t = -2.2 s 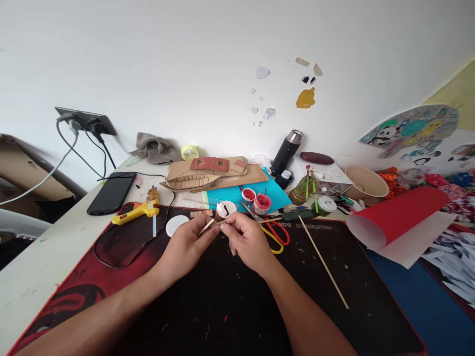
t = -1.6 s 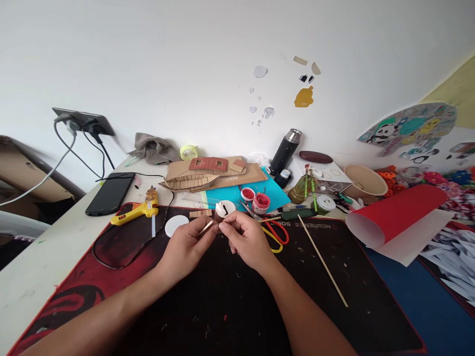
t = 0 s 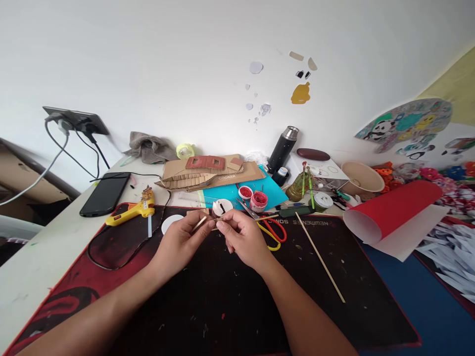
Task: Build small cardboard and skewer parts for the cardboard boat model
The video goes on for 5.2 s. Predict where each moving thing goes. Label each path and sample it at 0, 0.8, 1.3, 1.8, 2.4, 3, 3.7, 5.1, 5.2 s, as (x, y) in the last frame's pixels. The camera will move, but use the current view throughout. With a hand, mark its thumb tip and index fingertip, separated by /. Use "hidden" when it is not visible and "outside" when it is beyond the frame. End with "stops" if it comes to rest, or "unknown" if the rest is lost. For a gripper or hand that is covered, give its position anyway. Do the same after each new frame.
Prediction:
small cardboard rectangle: (215, 222) (217, 227) (216, 225) (216, 224) (217, 218) (217, 217) (221, 214) (225, 209) (224, 210)
left hand: (216, 222)/(212, 230) (218, 222)/(210, 233) (215, 220)/(208, 231) (215, 219)/(207, 230) (214, 214)/(205, 233) (220, 222)/(215, 229) (211, 212)/(207, 226) (205, 217)/(203, 224) (201, 223)/(198, 229)
right hand: (217, 222)/(222, 227) (222, 215)/(225, 225) (221, 215)/(222, 223) (225, 215)/(231, 226) (221, 216)/(223, 226) (222, 215)/(224, 225) (224, 213)/(229, 223) (228, 209)/(231, 218) (226, 211)/(230, 219)

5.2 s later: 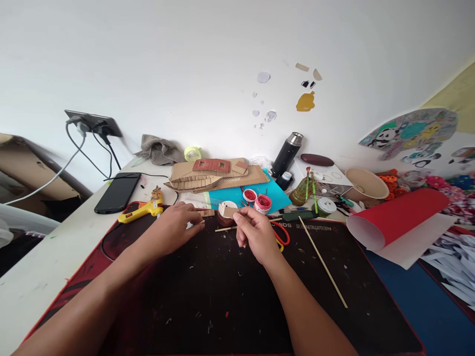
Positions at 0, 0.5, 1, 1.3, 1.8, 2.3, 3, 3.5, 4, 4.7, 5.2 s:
small cardboard rectangle: (231, 212) (222, 240) (223, 247) (223, 251) stops
red pencil: hidden hidden hidden hidden hidden hidden hidden hidden (232, 179) (243, 250) (253, 275)
left hand: (207, 224)/(204, 229) (217, 239)/(215, 233) (215, 248)/(220, 248) (213, 251)/(227, 246) (219, 218)/(223, 219) (229, 184)/(234, 182) (226, 179)/(229, 180) (225, 177)/(228, 180) (216, 162)/(223, 163) (189, 188)/(192, 186) (173, 172)/(174, 173)
right hand: (233, 212)/(235, 220) (221, 241)/(229, 250) (222, 248)/(224, 257) (237, 251)/(239, 261) (264, 204)/(264, 215) (249, 182)/(250, 186) (239, 188)/(242, 187) (232, 189)/(234, 190) (231, 179)/(233, 183) (238, 225)/(242, 237) (242, 252)/(240, 253)

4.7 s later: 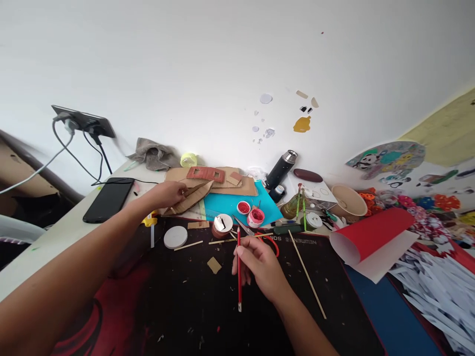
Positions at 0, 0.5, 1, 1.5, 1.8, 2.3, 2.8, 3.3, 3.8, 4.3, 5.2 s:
small cardboard rectangle: (214, 265) (214, 265) (220, 260) (215, 265) (214, 262) (214, 254) stops
red pencil: (239, 269) (246, 292) (251, 282) (255, 277) (253, 267) (245, 255) (243, 253) (242, 254) (240, 255) stops
left hand: (185, 197)/(187, 195) (173, 188)/(173, 186) (214, 278)/(225, 269) (203, 281)/(216, 276) (204, 284)/(218, 271) (205, 281)/(219, 264) stops
right hand: (235, 244)/(238, 255) (237, 269)/(233, 269) (244, 272)/(239, 265) (249, 262)/(244, 277) (240, 256)/(235, 265) (232, 241)/(228, 252) (227, 243)/(224, 254) (227, 243)/(223, 252) (224, 246)/(222, 255) stops

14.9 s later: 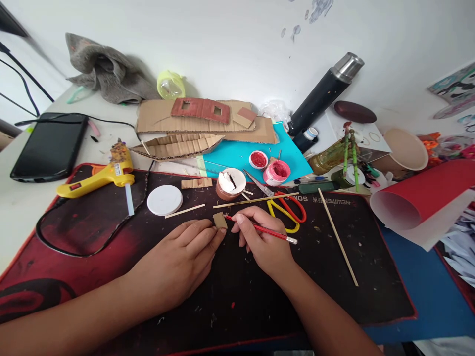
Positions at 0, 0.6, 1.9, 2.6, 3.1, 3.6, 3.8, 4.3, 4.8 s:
left hand: (210, 252)/(226, 234) (211, 252)/(225, 233) (210, 248)/(226, 226) (209, 239)/(220, 220) (207, 242)/(225, 227) (210, 238)/(224, 223) (209, 239)/(220, 225) (212, 245)/(224, 231) (212, 247)/(227, 232)
right hand: (237, 216)/(234, 226) (235, 216)/(231, 223) (241, 213)/(236, 223) (242, 212)/(238, 223) (245, 210)/(240, 220) (244, 211)/(240, 224) (245, 213)/(241, 225) (241, 217)/(238, 230) (240, 217)/(237, 230)

